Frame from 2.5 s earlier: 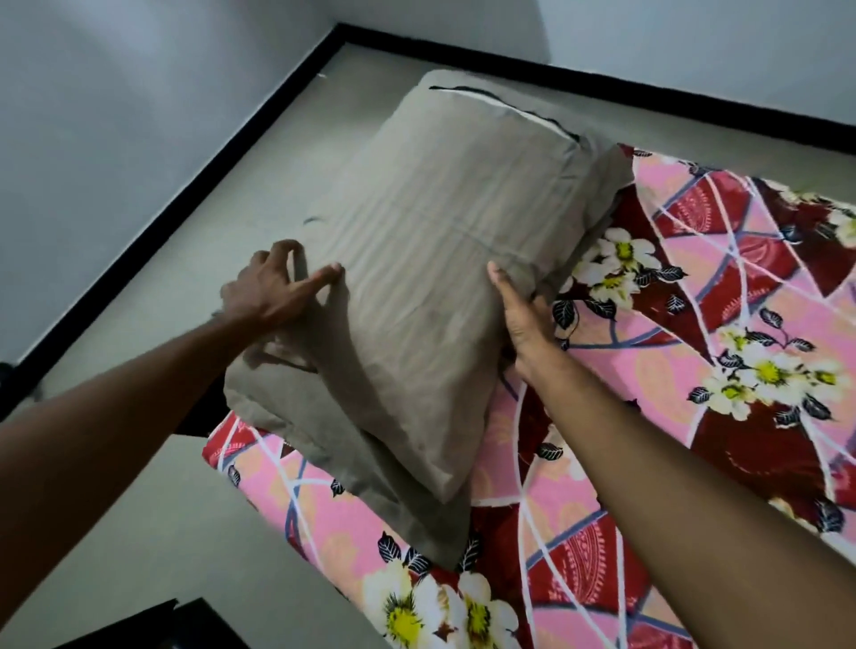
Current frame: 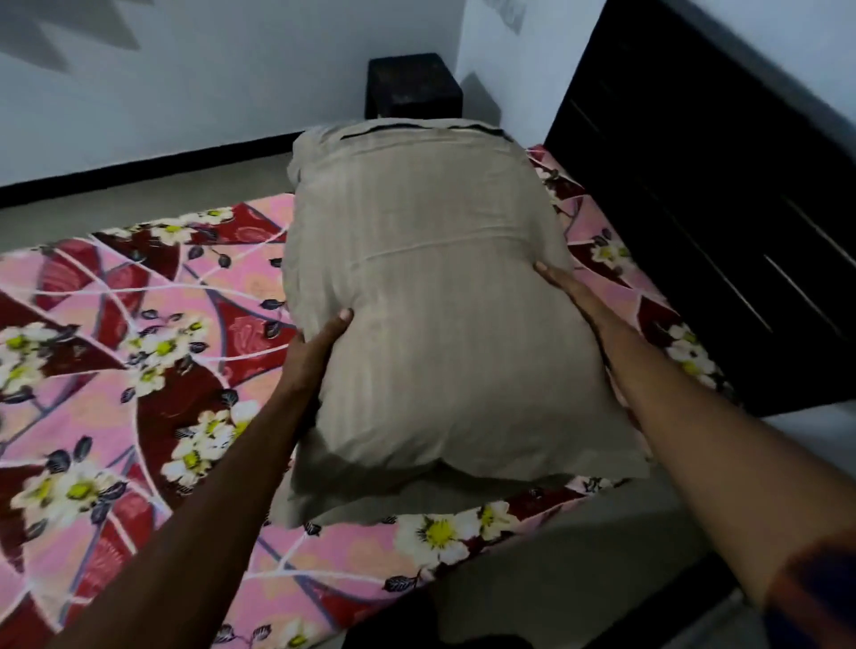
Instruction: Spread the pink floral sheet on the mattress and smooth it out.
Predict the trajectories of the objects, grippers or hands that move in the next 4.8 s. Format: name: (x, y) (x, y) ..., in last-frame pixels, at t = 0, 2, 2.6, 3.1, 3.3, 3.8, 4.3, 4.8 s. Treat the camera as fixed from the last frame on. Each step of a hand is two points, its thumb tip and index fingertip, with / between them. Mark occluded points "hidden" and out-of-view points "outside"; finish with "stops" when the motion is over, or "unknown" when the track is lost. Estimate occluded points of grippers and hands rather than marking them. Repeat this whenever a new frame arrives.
beige striped pillow: (441, 301) (713, 247) stops
olive-grey pillow: (428, 492) (789, 246) (789, 246) (651, 260) (651, 245) (688, 142) (649, 82) (649, 109)
left hand: (353, 311)/(343, 307) (795, 248)/(794, 246) (546, 334)/(524, 335) (499, 331)/(450, 347) (509, 326)/(478, 338) (509, 228)/(488, 234) (526, 158)/(531, 171) (571, 185)/(544, 199)
right hand: (532, 267)/(524, 280) (819, 338)/(786, 338) (691, 356)/(694, 374) (582, 314)/(582, 299) (577, 303)/(581, 290) (586, 204)/(580, 205) (605, 89)/(606, 81) (623, 101)/(642, 90)

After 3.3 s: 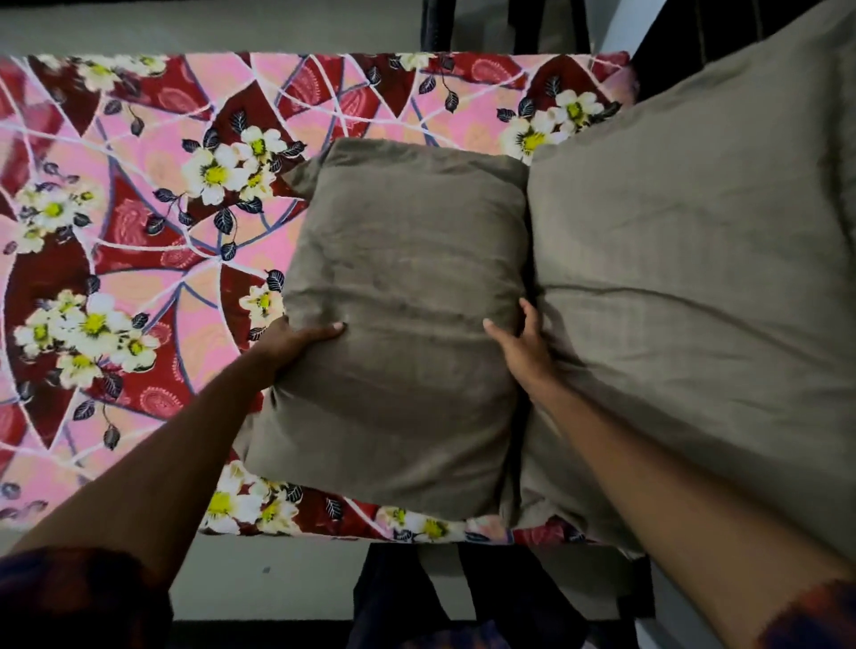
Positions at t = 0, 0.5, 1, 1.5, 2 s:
olive-grey pillow: (404, 325) (410, 144) outside (660, 20) (674, 21)
left hand: (348, 325)/(331, 320) (312, 196)/(311, 194) (459, 73)/(465, 99) (552, 140)/(527, 150) (523, 195)/(522, 219)
right hand: (486, 321)/(520, 301) (513, 185)/(537, 180) outside outside (713, 42)/outside

